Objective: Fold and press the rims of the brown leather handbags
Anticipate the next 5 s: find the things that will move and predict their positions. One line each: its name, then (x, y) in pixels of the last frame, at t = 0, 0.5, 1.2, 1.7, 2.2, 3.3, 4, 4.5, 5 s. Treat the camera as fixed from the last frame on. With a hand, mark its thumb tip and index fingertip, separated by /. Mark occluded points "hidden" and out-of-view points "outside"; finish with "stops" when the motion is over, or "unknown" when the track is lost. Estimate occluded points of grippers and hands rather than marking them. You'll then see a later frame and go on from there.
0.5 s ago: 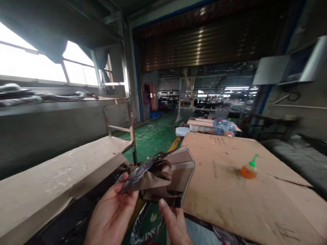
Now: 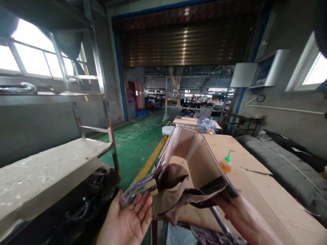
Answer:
brown leather handbag: (188, 177) (200, 192) (196, 185) (199, 176) (201, 173) (205, 185) (198, 186) (200, 184) (200, 180)
left hand: (132, 196)/(139, 196) (159, 182)/(155, 169) (181, 170)/(180, 158) (183, 176)/(186, 163) (179, 177)/(180, 164) (180, 166)/(185, 158) (181, 163)/(182, 159) (183, 166)/(184, 162) (184, 168)/(185, 164)
right hand: (213, 193)/(211, 202) (227, 198)/(229, 207) unknown

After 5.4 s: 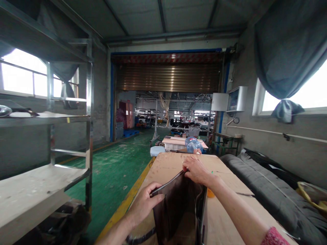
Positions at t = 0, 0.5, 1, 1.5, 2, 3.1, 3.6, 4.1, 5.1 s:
brown leather handbag: (180, 210) (179, 207) (180, 216) stops
left hand: (164, 196)/(166, 191) (162, 191)/(164, 189) (162, 191)/(165, 187) (164, 190)/(166, 187) (164, 188)/(167, 188) (171, 178)/(170, 184) (175, 177)/(174, 178) (172, 178)/(174, 181) (183, 179)/(183, 181)

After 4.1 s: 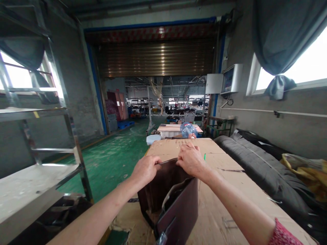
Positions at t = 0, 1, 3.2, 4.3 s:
brown leather handbag: (170, 201) (171, 203) (169, 184) (165, 202)
left hand: (160, 167)/(163, 169) (172, 166)/(172, 168) (149, 164)/(149, 165) (163, 166)/(161, 167)

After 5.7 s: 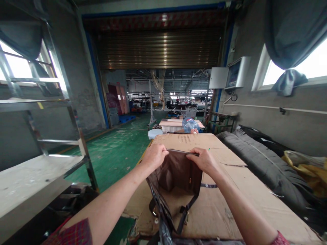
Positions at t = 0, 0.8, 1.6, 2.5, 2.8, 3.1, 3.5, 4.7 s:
brown leather handbag: (175, 189) (172, 191) (180, 196) (184, 194) (183, 193) (182, 194) (175, 193) (177, 197)
left hand: (167, 152)/(165, 156) (166, 152)/(164, 156) (165, 160)/(167, 157) (170, 154)/(167, 155) (167, 153)/(167, 154) (166, 153)/(166, 153) (159, 163)/(160, 154) (165, 157)/(162, 159)
right hand: (188, 155)/(188, 156) (171, 154)/(174, 155) (182, 157)/(184, 161) (181, 157)/(183, 161) (175, 153)/(175, 155) (173, 153)/(172, 153) (175, 155)/(172, 154) (168, 155)/(169, 155)

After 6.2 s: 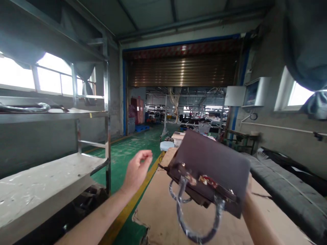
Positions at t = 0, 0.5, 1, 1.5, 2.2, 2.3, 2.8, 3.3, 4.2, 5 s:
brown leather handbag: hidden (200, 199) (182, 207) (183, 217) (183, 220) (183, 220) (184, 219) stops
left hand: (152, 156)/(152, 154) (165, 194)/(163, 182) (161, 180)/(162, 178) (159, 197)/(165, 182) (165, 186)/(168, 181) unknown

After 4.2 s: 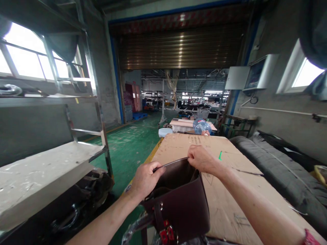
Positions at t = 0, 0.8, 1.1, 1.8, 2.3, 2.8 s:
brown leather handbag: (178, 202) (179, 202) (179, 201) (174, 190) (182, 186) (181, 184)
left hand: (164, 167)/(163, 172) (182, 163)/(181, 164) (185, 161)/(185, 161) (164, 157)/(165, 158) (157, 161)/(157, 156) (170, 155)/(171, 151)
right hand: (193, 158)/(192, 161) (194, 158)/(192, 161) (192, 159)/(191, 160) (186, 195)/(189, 171) (206, 178)/(199, 168) (205, 173)/(195, 165)

